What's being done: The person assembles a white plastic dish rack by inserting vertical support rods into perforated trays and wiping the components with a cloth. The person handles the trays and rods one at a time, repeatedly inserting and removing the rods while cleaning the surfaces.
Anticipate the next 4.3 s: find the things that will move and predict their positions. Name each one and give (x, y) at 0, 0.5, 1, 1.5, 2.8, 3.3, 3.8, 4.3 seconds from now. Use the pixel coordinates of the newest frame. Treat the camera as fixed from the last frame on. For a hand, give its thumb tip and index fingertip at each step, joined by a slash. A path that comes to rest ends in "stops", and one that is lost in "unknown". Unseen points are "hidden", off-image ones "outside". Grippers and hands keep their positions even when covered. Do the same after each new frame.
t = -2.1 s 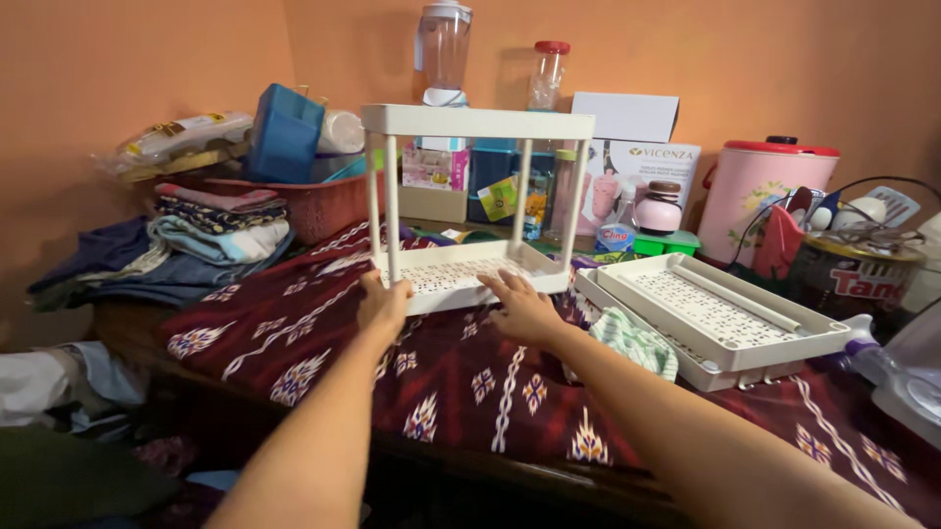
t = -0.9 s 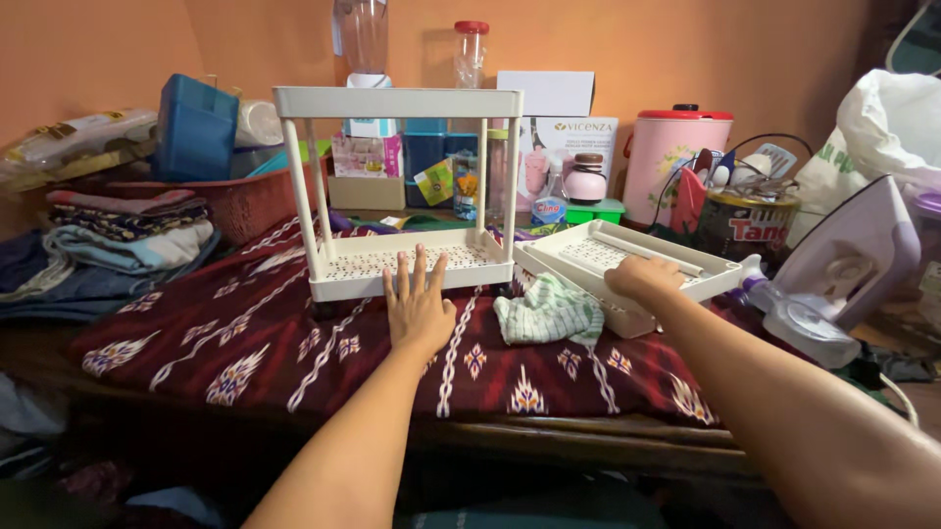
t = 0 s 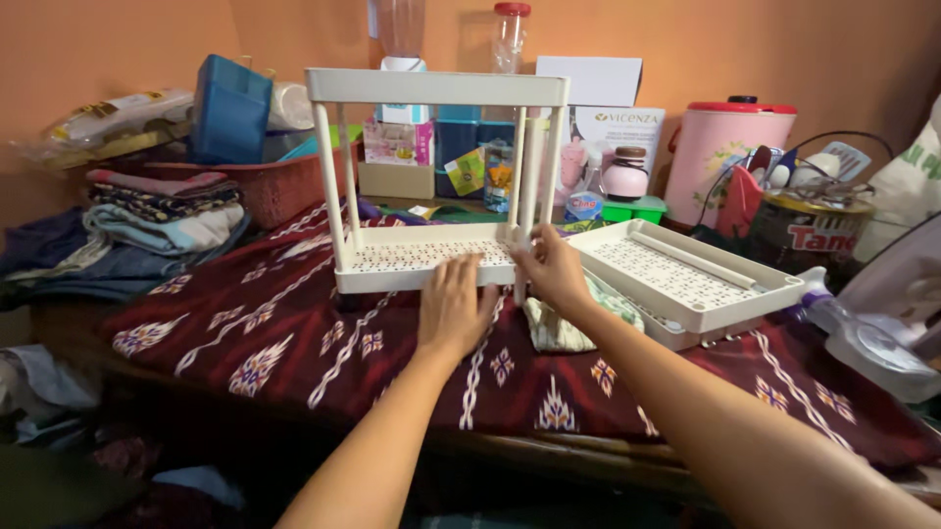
green and white checked cloth: (573, 320) (564, 328) (588, 235) (556, 292) (537, 365) (589, 273) (588, 351) (588, 351)
white plastic support rod: (526, 220) (466, 265) (553, 286) (562, 285) (459, 295) (548, 284) (532, 263) (596, 241)
left hand: (491, 287)/(478, 253) (480, 277)/(489, 288) (530, 304)/(524, 330) (527, 310)/(520, 328) (457, 288)/(475, 294) (513, 314)/(509, 312) (498, 294)/(489, 285) (414, 289)/(416, 271)
right hand: (515, 251)/(531, 240) (544, 312)/(553, 275) (590, 231)/(587, 227) (555, 273)/(547, 264) (543, 342)/(526, 328) (604, 223)/(602, 225) (563, 240)/(576, 230) (592, 156)/(591, 156)

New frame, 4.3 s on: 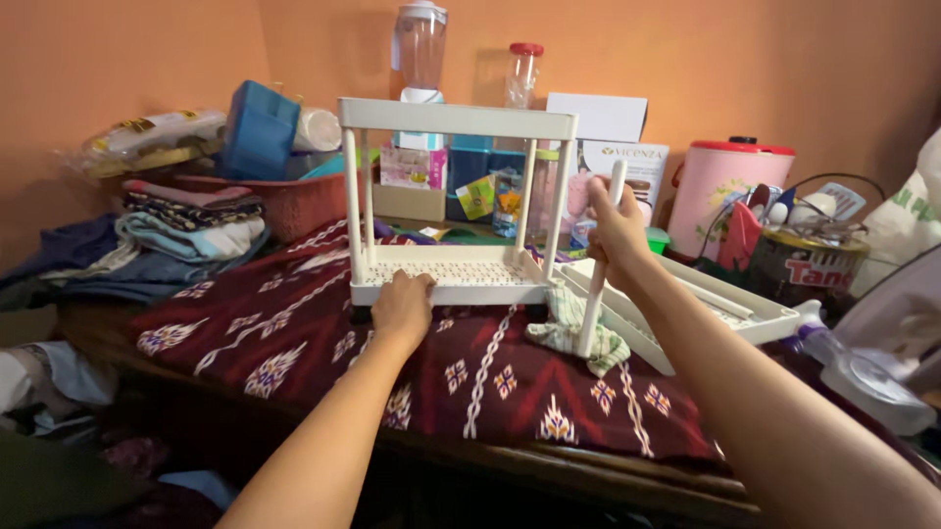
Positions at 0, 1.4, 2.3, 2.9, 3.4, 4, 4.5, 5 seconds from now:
white two-tier plastic rack: (456, 204) (420, 200) (423, 240) (426, 240) (422, 236) (420, 240) (414, 242) (425, 225)
white plastic support rod: (601, 260) (539, 278) (572, 345) (565, 344) (569, 337) (552, 336) (549, 329) (558, 336)
left hand: (429, 298)/(432, 281) (486, 245)/(496, 259) (506, 299)/(498, 285) (505, 303)/(502, 291) (504, 299)/(499, 292) stops
right hand: (599, 182)/(600, 183) (546, 230)/(542, 250) (584, 362)/(575, 344) (575, 366)/(573, 342) (575, 352)/(573, 330) (554, 355)/(563, 349) (547, 355)/(559, 359) (543, 347)/(551, 357)

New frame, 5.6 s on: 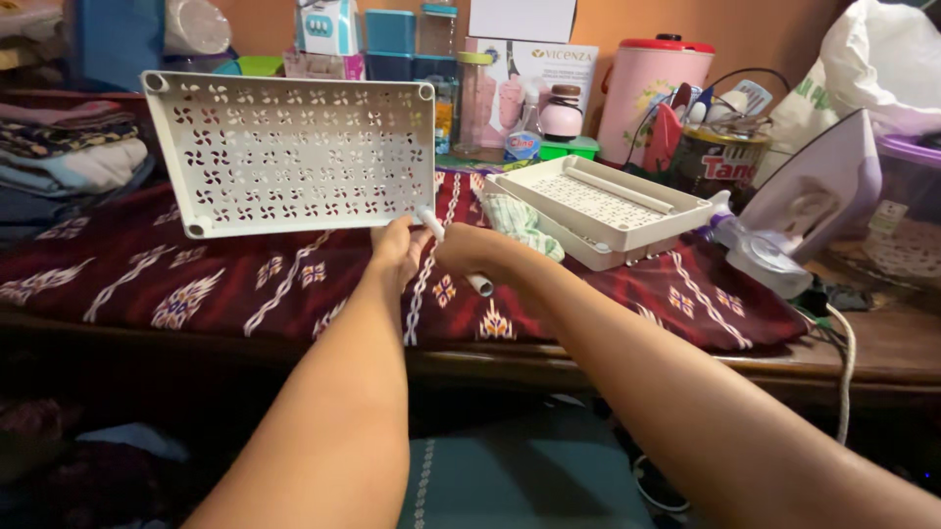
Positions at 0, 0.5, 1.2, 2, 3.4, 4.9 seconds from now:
white two-tier plastic rack: (298, 154) (279, 166) (284, 166) (318, 154) (325, 161) (325, 161)
green and white checked cloth: (522, 226) (522, 226) (522, 226) (522, 226) (489, 232) (473, 194)
white plastic support rod: (451, 250) (447, 247) (430, 260) (464, 246) stops
left hand: (410, 218)/(400, 203) (401, 221)/(391, 207) (405, 218)/(404, 212) (448, 215)/(445, 235) (440, 216)/(429, 215) (447, 237)/(438, 237)
right hand: (445, 265)/(451, 270) (440, 258)/(451, 268) (418, 245)/(427, 267) (496, 194)/(491, 194) (485, 243)/(490, 228) (502, 162)/(493, 171)

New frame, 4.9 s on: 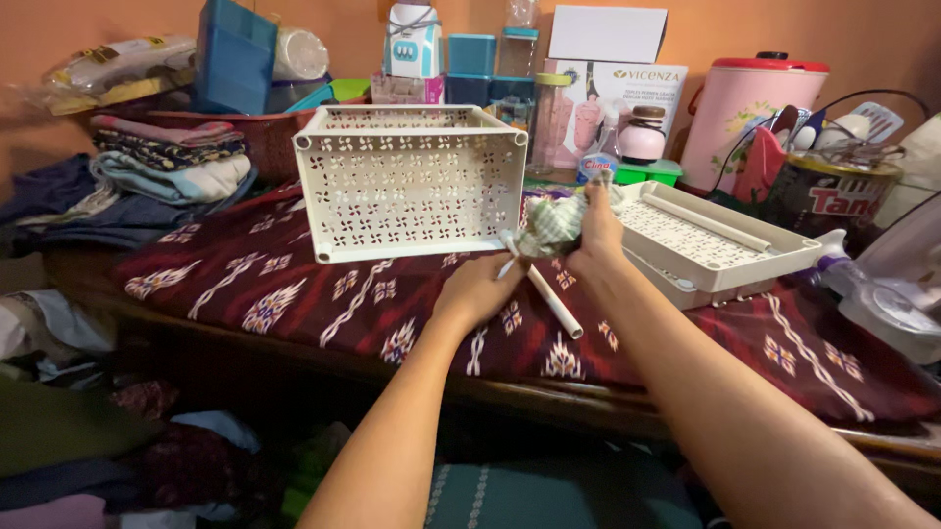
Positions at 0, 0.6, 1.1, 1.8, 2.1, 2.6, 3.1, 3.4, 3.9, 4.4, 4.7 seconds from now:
green and white checked cloth: (556, 223) (545, 228) (536, 241) (573, 245) (598, 271) stops
white plastic support rod: (551, 228) (569, 217) (508, 178) (439, 236) (471, 239) (554, 173) (558, 184) (561, 172) (547, 158) (557, 168) (560, 163)
left hand: (524, 264)/(515, 262) (514, 272)/(503, 278) (459, 225)/(480, 234) (415, 226)/(427, 228) (451, 221)/(460, 235) (492, 175)/(480, 150) (455, 184)/(463, 136) (466, 182)/(458, 120) (464, 181)/(461, 127) (483, 139)/(463, 123) (471, 132)/(467, 128)
right hand: (587, 188)/(576, 197) (556, 196)/(549, 203) (517, 221)/(533, 241) (560, 260)/(571, 245) (525, 241)/(527, 225) (556, 193)/(558, 195) (556, 201)/(559, 213) (553, 169)/(545, 185) (547, 179)/(557, 187) (540, 153)/(553, 164) (550, 173)/(556, 184)

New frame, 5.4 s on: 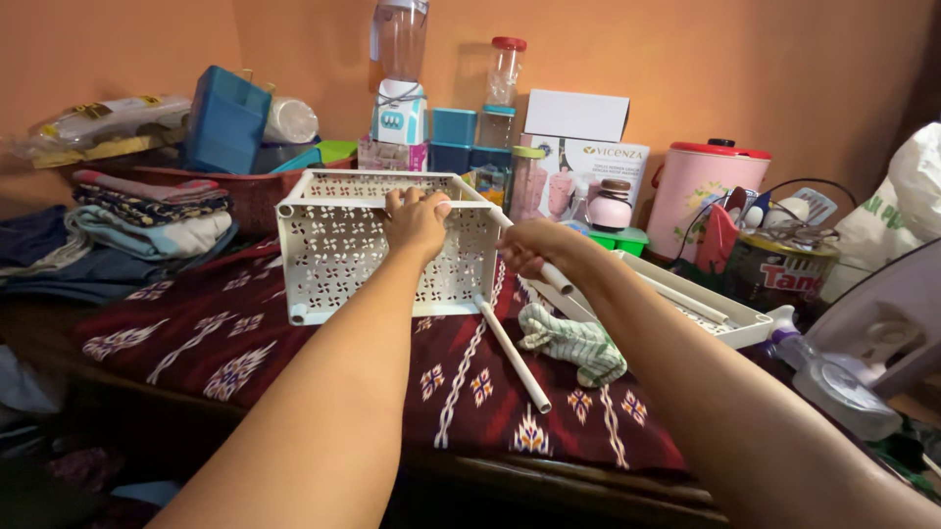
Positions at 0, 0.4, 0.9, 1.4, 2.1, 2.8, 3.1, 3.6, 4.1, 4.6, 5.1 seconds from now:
green and white checked cloth: (573, 344) (573, 344) (573, 344) (573, 344) (628, 309) (659, 301) (578, 329) (538, 297) (529, 316) (521, 323) (465, 329)
white plastic support rod: (679, 300) (679, 300) (679, 300) (679, 300) (679, 300) (640, 273) (535, 306) (514, 317) (516, 341) (517, 337) (462, 339)
left hand: (446, 207)/(446, 203) (448, 208)/(448, 202) (446, 207)/(446, 203) (449, 218)/(444, 188) (530, 337)/(523, 301) (532, 325)/(533, 322) (495, 296)/(509, 315) (484, 315)/(495, 326) (500, 333)/(512, 338) (495, 332)/(491, 351) (436, 338)/(432, 352)
right hand: (504, 244)/(507, 247) (504, 247)/(511, 260) (501, 232)/(499, 235) (548, 221)/(522, 258) (593, 272)/(604, 265) (626, 284)/(647, 273) (533, 313)/(520, 309) (563, 265)/(546, 270) (569, 266)/(548, 286) (552, 267)/(538, 278) (489, 268)/(485, 286)

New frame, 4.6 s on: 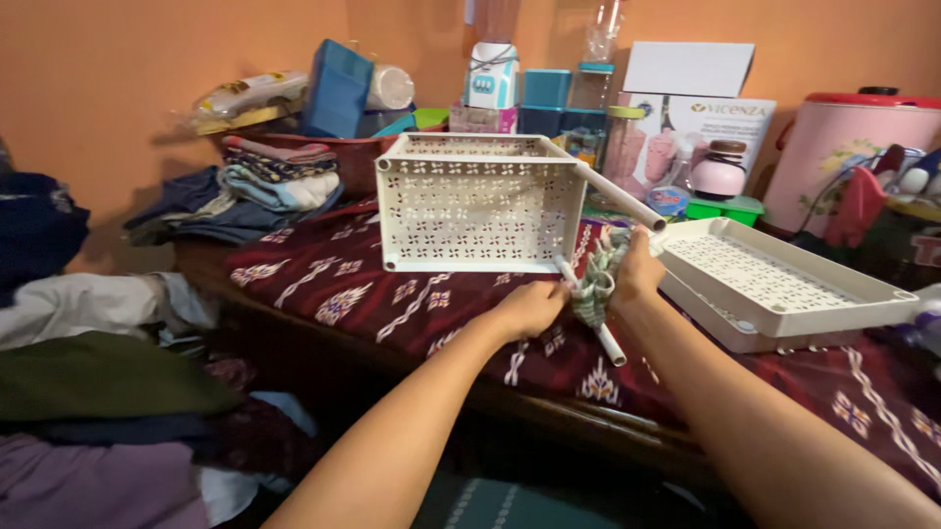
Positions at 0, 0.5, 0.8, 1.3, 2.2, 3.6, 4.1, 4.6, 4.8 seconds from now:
green and white checked cloth: (597, 279) (541, 282) (550, 271) (518, 297) (518, 326) (580, 289) stops
white plastic support rod: (588, 285) (535, 280) (534, 280) (523, 279) (489, 271) (457, 282) (445, 283) (447, 278) (471, 275)
left hand: (569, 285)/(565, 304) (512, 284)/(508, 299) (508, 286)/(496, 322) (500, 281)/(486, 307) (473, 266)/(452, 233) (380, 266)/(366, 238) (365, 259)/(358, 238) (400, 238)/(398, 226) (427, 238)/(416, 225)
right hand: (635, 226)/(619, 237) (569, 225)/(564, 244) (606, 228)/(587, 247) (540, 235)/(529, 247) (475, 267)/(483, 294) (475, 286)/(473, 290) (443, 291)/(457, 298) (455, 289)/(463, 292) (479, 287)/(489, 295)

